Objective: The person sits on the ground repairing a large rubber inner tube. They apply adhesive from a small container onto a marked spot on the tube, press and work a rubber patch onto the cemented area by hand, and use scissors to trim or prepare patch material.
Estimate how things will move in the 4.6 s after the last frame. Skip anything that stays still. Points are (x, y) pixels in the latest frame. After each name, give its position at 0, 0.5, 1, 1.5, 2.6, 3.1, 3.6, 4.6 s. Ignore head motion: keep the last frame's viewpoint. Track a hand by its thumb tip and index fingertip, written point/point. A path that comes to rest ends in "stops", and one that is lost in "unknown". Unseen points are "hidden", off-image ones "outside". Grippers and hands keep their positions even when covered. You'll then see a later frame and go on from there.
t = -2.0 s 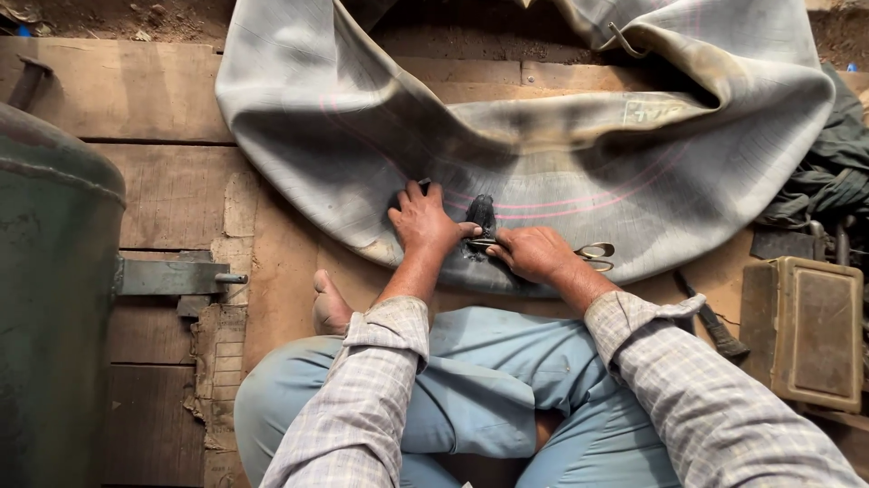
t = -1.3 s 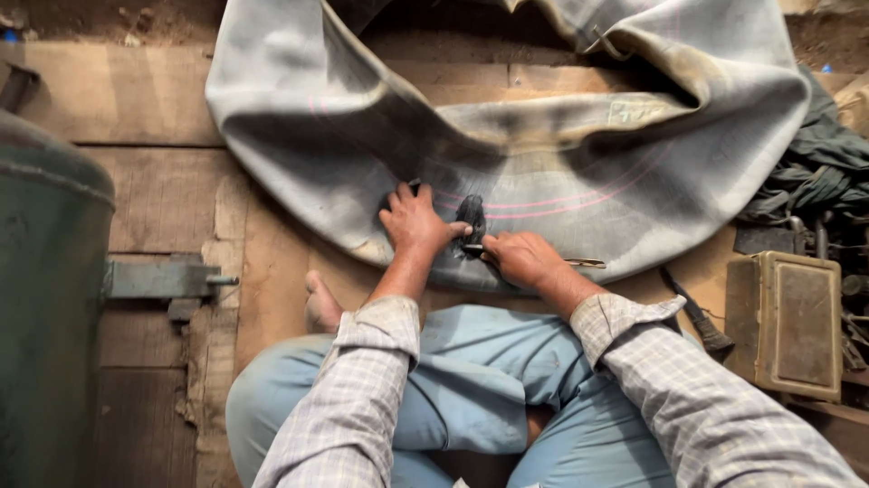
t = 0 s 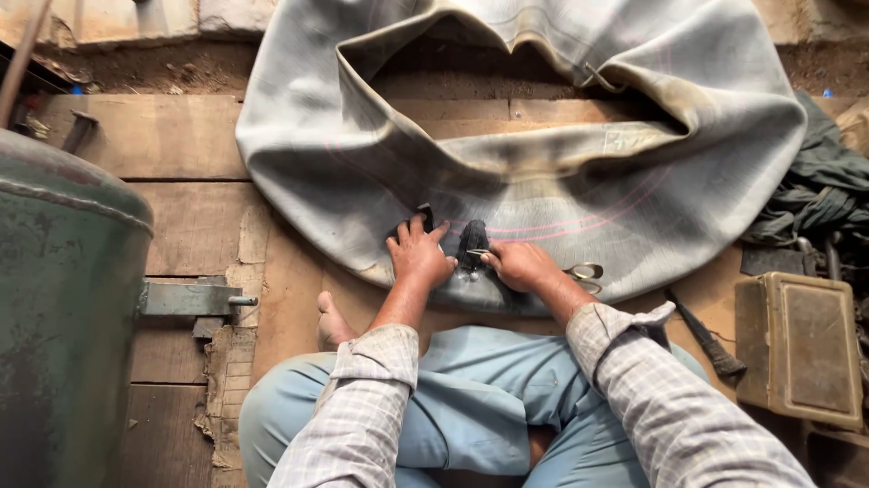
left hand: (455, 266)/(445, 224) (467, 263)/(445, 219) (466, 265)/(443, 221) (464, 270)/(442, 223) (466, 251)/(439, 218) (468, 240)/(442, 221) stops
right hand: (482, 256)/(492, 256) (485, 257)/(491, 253) (488, 256)/(495, 252) (489, 250)/(498, 250) (484, 240)/(494, 239) (484, 237)/(494, 236) (486, 232)/(497, 236) (478, 239)/(490, 244)

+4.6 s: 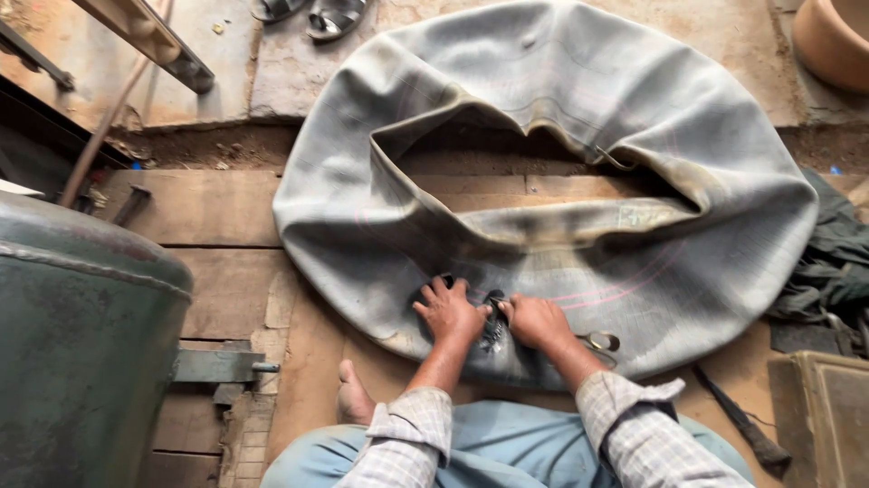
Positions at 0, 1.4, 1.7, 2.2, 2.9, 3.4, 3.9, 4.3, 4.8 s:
metal scissors with brass handles: (587, 342) (607, 338) (587, 330) (585, 332) (595, 338) (586, 342) (592, 346) (595, 348) (588, 343)
left hand: (489, 308)/(464, 286) (483, 305)/(469, 290) (484, 304)/(469, 289) (482, 302)/(468, 287) (479, 305)/(466, 284) (489, 358)/(495, 301) stops
right hand: (502, 303)/(514, 307) (512, 305)/(520, 304) (503, 300)/(517, 304) (501, 312)/(512, 311) (501, 329)/(511, 327) stops

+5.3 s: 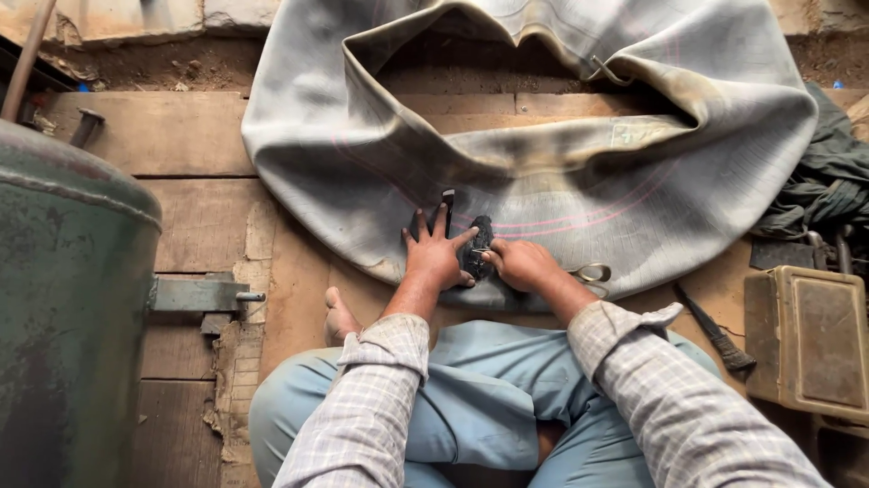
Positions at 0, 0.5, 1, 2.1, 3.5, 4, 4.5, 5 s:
metal scissors with brass handles: (577, 275) (575, 268) (565, 271) (574, 262) (596, 232) stops
black rubber strip with white backing: (445, 206) (445, 206) (445, 206) (445, 206) (471, 209) (472, 198) (465, 197) (539, 212)
left hand: (471, 289)/(476, 230) (471, 289)/(478, 229) (468, 287)/(474, 225) (469, 291)/(469, 229) (455, 204)/(455, 205) (443, 194)/(453, 193) (438, 191)/(453, 193) (470, 247)/(466, 246)
right hand: (484, 254)/(496, 255) (482, 255)/(493, 254) (479, 253)/(491, 253) (488, 229)/(500, 230) (489, 232)/(490, 215) (500, 235)/(492, 200) (500, 237)/(482, 217) (572, 187)/(566, 175)

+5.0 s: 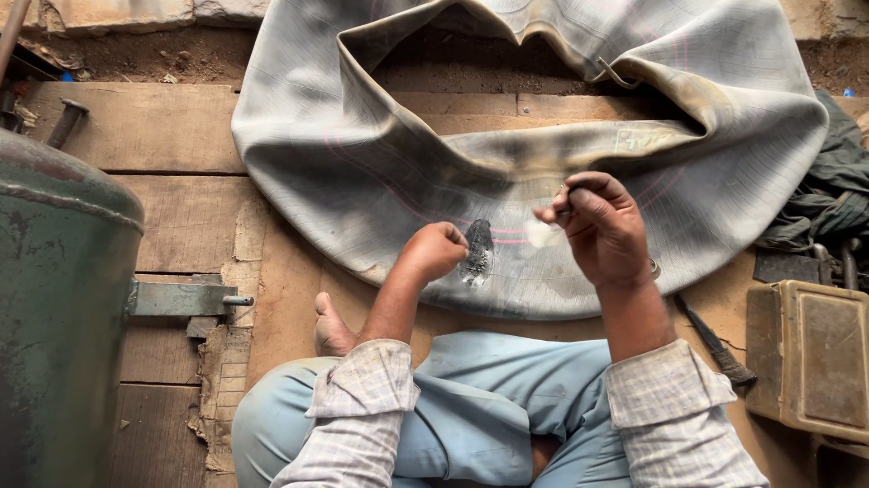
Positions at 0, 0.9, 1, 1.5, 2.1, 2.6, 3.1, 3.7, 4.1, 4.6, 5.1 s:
black rubber strip with white backing: (546, 228) (491, 279) (490, 280) (485, 284) (485, 284) (485, 283) (489, 282) (480, 279) (487, 280) (479, 276) (479, 275)
left hand: (472, 253)/(467, 251) (471, 288)/(455, 273) (462, 283)/(458, 274) (455, 274)/(458, 271) (455, 266)/(452, 263) stops
right hand: (581, 199)/(575, 186) (483, 269)/(483, 275) (483, 270)/(482, 277) (477, 274)/(481, 279) (476, 273)/(482, 278) (477, 273)/(482, 277) stops

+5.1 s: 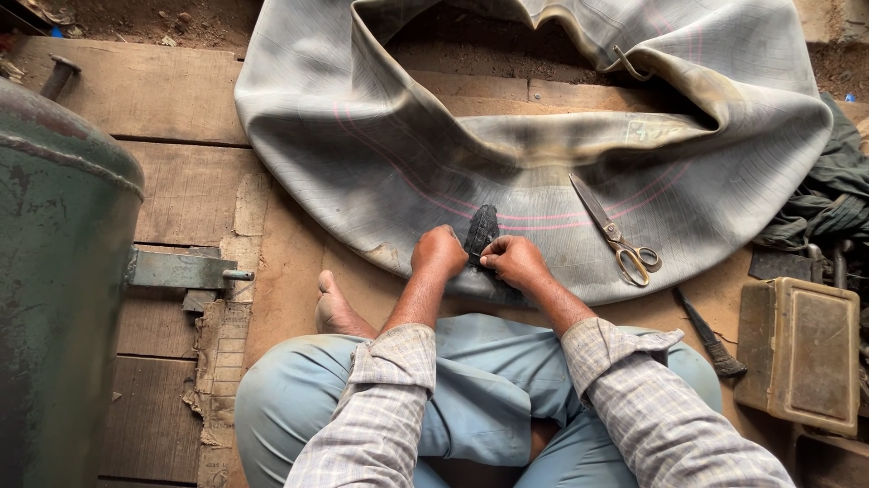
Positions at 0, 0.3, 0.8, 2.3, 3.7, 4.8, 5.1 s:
left hand: (456, 252)/(453, 244) (458, 252)/(454, 245) (456, 248)/(455, 246) (472, 260)/(456, 250) (479, 254)/(463, 250) (494, 254)/(460, 239) (483, 262)/(459, 245)

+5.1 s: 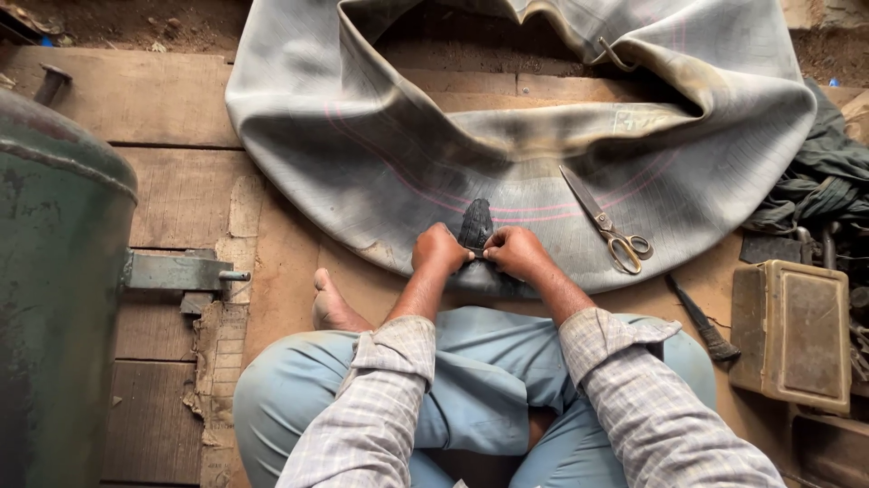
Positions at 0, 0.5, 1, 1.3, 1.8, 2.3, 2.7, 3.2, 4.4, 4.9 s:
metal scissors with brass handles: (603, 222) (603, 222) (603, 222) (603, 222) (603, 222) (592, 218) (595, 238) (472, 309) (468, 301) (470, 294)
black rubber strip with white backing: (479, 255) (481, 254) (483, 252) (486, 242) (446, 206) (461, 207) (467, 208) (467, 205) (482, 211) (482, 206)
left hand: (473, 255)/(448, 238) (472, 253)/(447, 235) (474, 247)/(447, 235) (480, 264)/(474, 238) (463, 213)/(456, 220) (470, 224)/(458, 219) (473, 226)/(462, 217) (483, 228)/(471, 216) (485, 230)/(480, 221) (482, 227)/(479, 219)
right hand: (487, 251)/(487, 249) (486, 252)/(487, 252) (487, 250)/(487, 250) (489, 242)/(490, 237) (619, 237)/(627, 214) (626, 214)/(610, 231) (582, 256)/(597, 282) (458, 349)/(511, 343) (469, 328)/(488, 325) (457, 318)/(488, 325)

